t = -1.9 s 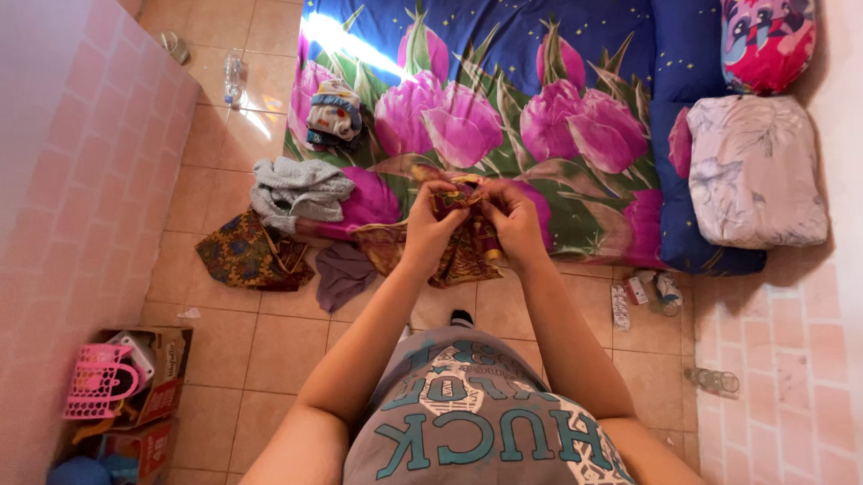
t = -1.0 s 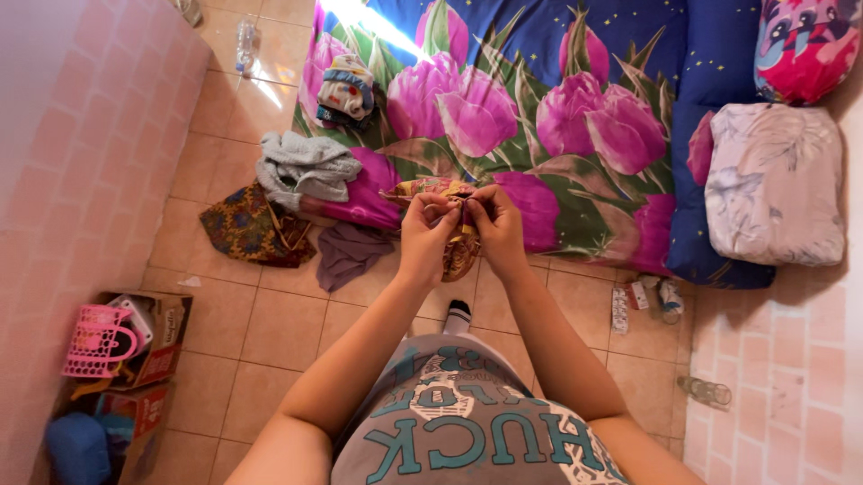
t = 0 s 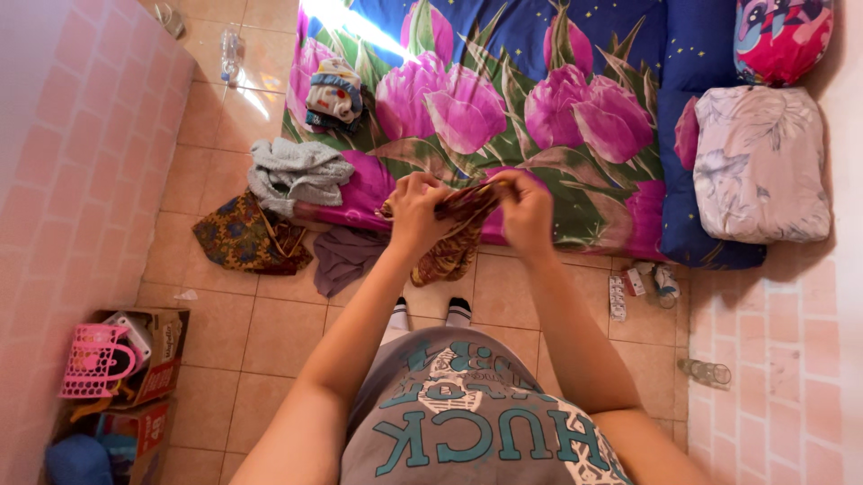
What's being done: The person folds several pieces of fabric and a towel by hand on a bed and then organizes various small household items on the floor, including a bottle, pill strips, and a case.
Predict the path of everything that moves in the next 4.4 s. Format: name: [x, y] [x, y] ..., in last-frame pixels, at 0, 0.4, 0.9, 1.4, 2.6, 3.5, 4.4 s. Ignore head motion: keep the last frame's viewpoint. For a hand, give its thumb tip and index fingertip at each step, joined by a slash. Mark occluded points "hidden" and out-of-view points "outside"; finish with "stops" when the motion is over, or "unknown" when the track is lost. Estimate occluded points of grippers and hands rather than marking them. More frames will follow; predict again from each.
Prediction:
red batik cloth with green and yellow flowers: [453, 232] [489, 203] [475, 202] [466, 214] [527, 191] [484, 214] [488, 224]
left hand: [455, 215]/[451, 197] [405, 210]/[399, 204] [386, 158]/[383, 154] [414, 161]/[419, 149] [393, 191]/[388, 181] [371, 196]/[362, 193] [475, 189]/[478, 142]
right hand: [494, 183]/[491, 179] [629, 139]/[626, 138] [589, 162]/[584, 165] [538, 172]/[548, 176] [635, 141]/[649, 144] [673, 160]/[686, 173] [516, 179]/[532, 170]

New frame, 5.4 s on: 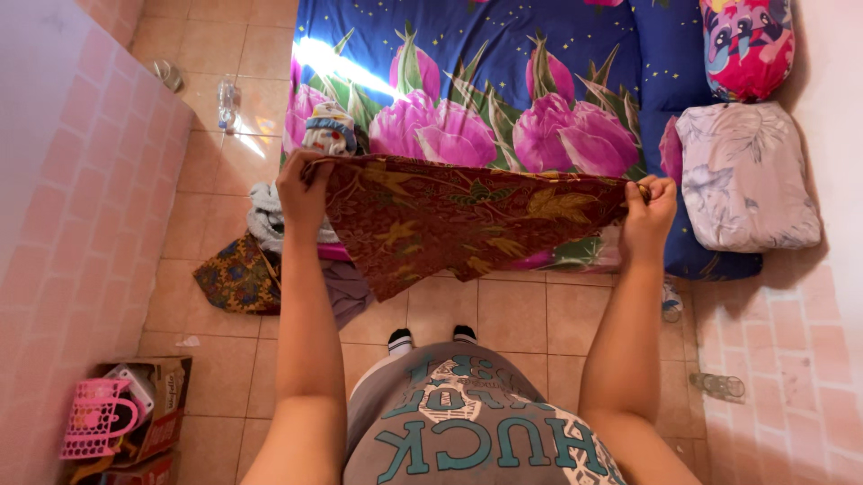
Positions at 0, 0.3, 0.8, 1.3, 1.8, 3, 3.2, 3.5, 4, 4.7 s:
red batik cloth with green and yellow flowers: [452, 216] [455, 224] [442, 202] [458, 220] [459, 239] [479, 186] [457, 181] [475, 190] [461, 198] [494, 234]
left hand: [329, 163]/[321, 159] [313, 199]/[312, 188] [363, 143]/[365, 148] [456, 181]/[465, 183] [441, 201]/[485, 164] [421, 166]/[421, 150] [379, 132]/[388, 114] [403, 147]/[403, 136] [388, 195]/[417, 205] [461, 186]/[473, 190]
right hand: [634, 185]/[656, 193] [629, 211]/[654, 201] [562, 170]/[578, 181] [472, 200]/[478, 176] [488, 215]/[477, 209] [601, 147]/[600, 136] [583, 161]/[583, 151] [604, 139]/[603, 133] [578, 151]/[576, 143] [587, 143]/[588, 145]

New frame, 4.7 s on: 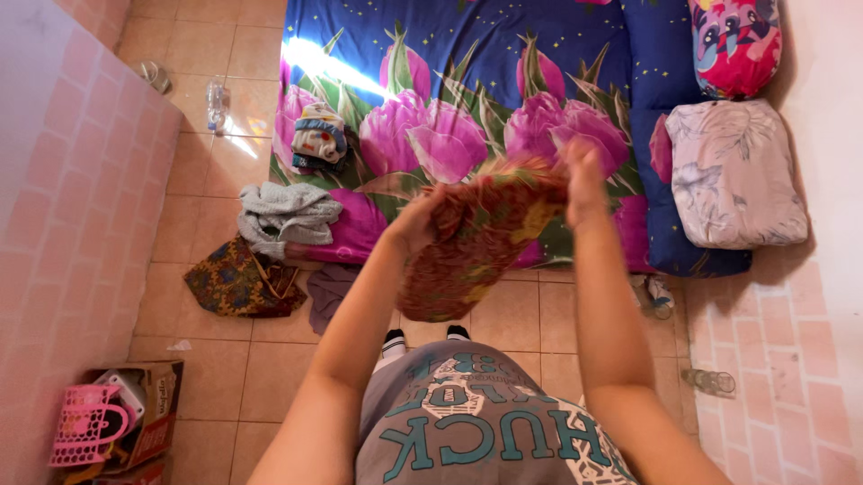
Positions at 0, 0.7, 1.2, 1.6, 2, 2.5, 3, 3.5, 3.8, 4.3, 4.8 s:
red batik cloth with green and yellow flowers: [479, 236] [434, 205] [447, 226] [453, 234] [434, 254] [451, 207] [449, 212] [461, 224] [443, 204] [427, 224] [433, 245]
left hand: [445, 188]/[458, 191] [403, 211]/[410, 191] [419, 230]/[416, 201] [403, 208]/[429, 204] [380, 212]/[408, 200] [393, 184]/[391, 184] [394, 185]/[394, 168] [414, 233]/[416, 214] [402, 212]/[412, 208] [374, 192]/[393, 192] [377, 219]/[357, 210]
right hand: [569, 143]/[571, 145] [474, 248]/[467, 229] [514, 196]/[514, 178] [542, 201]/[493, 205] [509, 212]/[481, 214] [515, 196]/[544, 177] [516, 196]/[527, 187] [521, 168]/[524, 164] [541, 161]/[547, 136] [478, 231]/[471, 216] [482, 216]/[507, 203]

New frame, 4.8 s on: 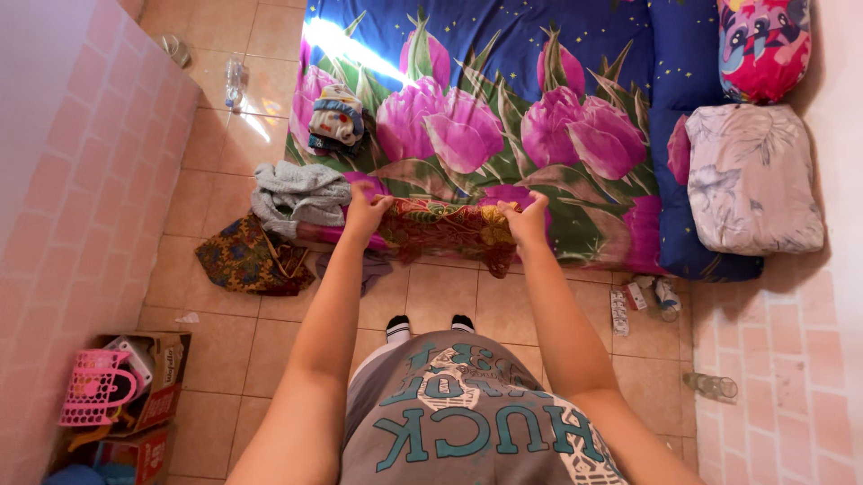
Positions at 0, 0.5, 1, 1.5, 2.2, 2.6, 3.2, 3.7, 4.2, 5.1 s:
red batik cloth with green and yellow flowers: [448, 229] [432, 240] [395, 238] [390, 148] [396, 149] [399, 162] [400, 154] [400, 164] [401, 178] [399, 152]
left hand: [394, 200]/[375, 190] [369, 234]/[384, 219] [338, 236]/[339, 218] [337, 146]/[341, 140] [353, 178]/[361, 170] [377, 174]/[371, 159] [376, 153]/[368, 150] [380, 170]/[374, 162] [378, 212]/[378, 195] [366, 176]/[364, 176]
right hand: [499, 203]/[525, 192] [477, 247]/[463, 224] [452, 232]/[445, 221] [447, 175]/[431, 160] [429, 194]/[422, 178] [427, 189]/[443, 184] [430, 168]/[438, 165] [424, 182]/[429, 179] [426, 215]/[433, 207] [431, 173]/[428, 158]

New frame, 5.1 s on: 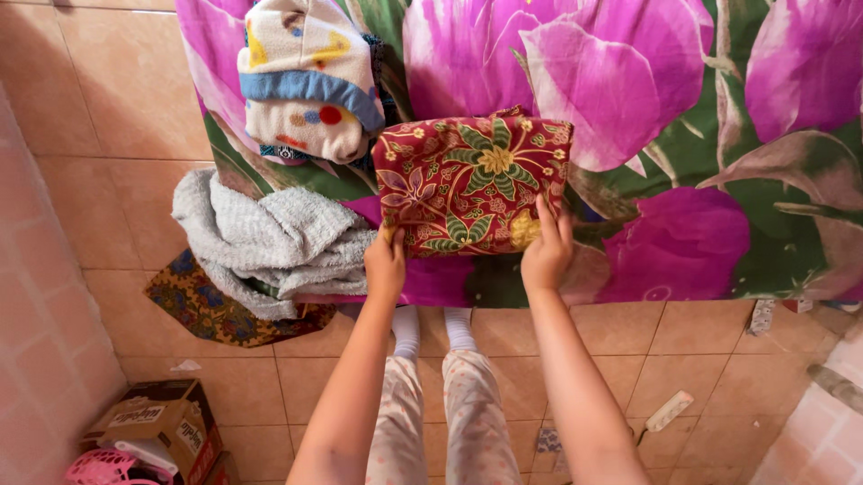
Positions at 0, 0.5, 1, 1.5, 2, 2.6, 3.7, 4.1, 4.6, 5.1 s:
maroon and ochre batik cloth with blue flowers: [218, 307] [218, 307] [218, 307] [218, 307] [218, 307] [213, 309] outside outside outside outside
left hand: [401, 229]/[396, 223] [461, 196]/[462, 160] [425, 215]/[406, 171] [236, 316]/[216, 303] [270, 354]/[265, 349] [274, 380]/[268, 373] outside outside outside outside
right hand: [545, 227]/[541, 199] [466, 185]/[466, 152] [499, 191]/[535, 163] [375, 293]/[384, 251] [273, 344]/[256, 338] [275, 295]/[274, 292] outside outside outside outside

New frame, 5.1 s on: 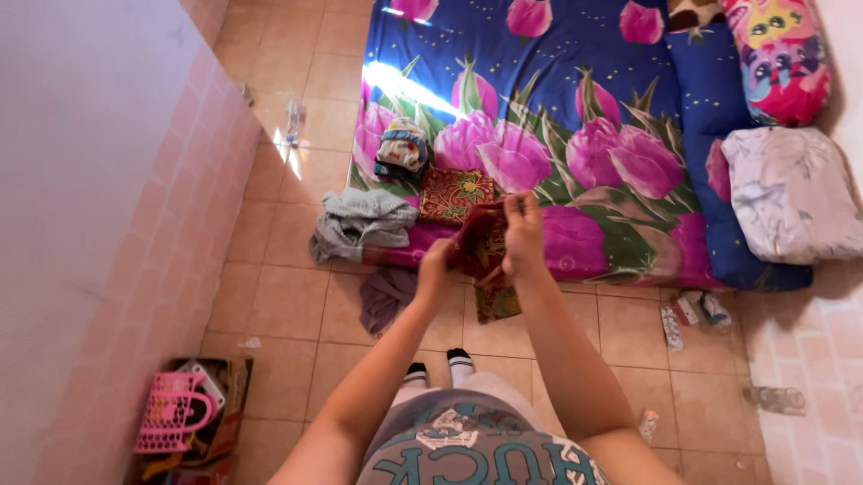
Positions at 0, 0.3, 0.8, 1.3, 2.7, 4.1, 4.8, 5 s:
maroon and ochre batik cloth with blue flowers: [485, 253] [473, 267] [452, 311] [539, 283] [515, 281] [570, 244] [518, 206] [510, 192]
left hand: [464, 263]/[458, 240] [427, 234]/[433, 224] [498, 261]/[492, 247] [462, 281]/[450, 268] [532, 242]/[528, 234] [422, 208]/[423, 206] [419, 160]/[426, 158] [429, 142]/[433, 139]
right hand: [509, 200]/[507, 208] [558, 225]/[568, 230] [516, 259]/[507, 245] [692, 227]/[696, 224] [532, 249]/[531, 243] [713, 209]/[705, 200] [596, 167]/[615, 154] [588, 159]/[599, 144]

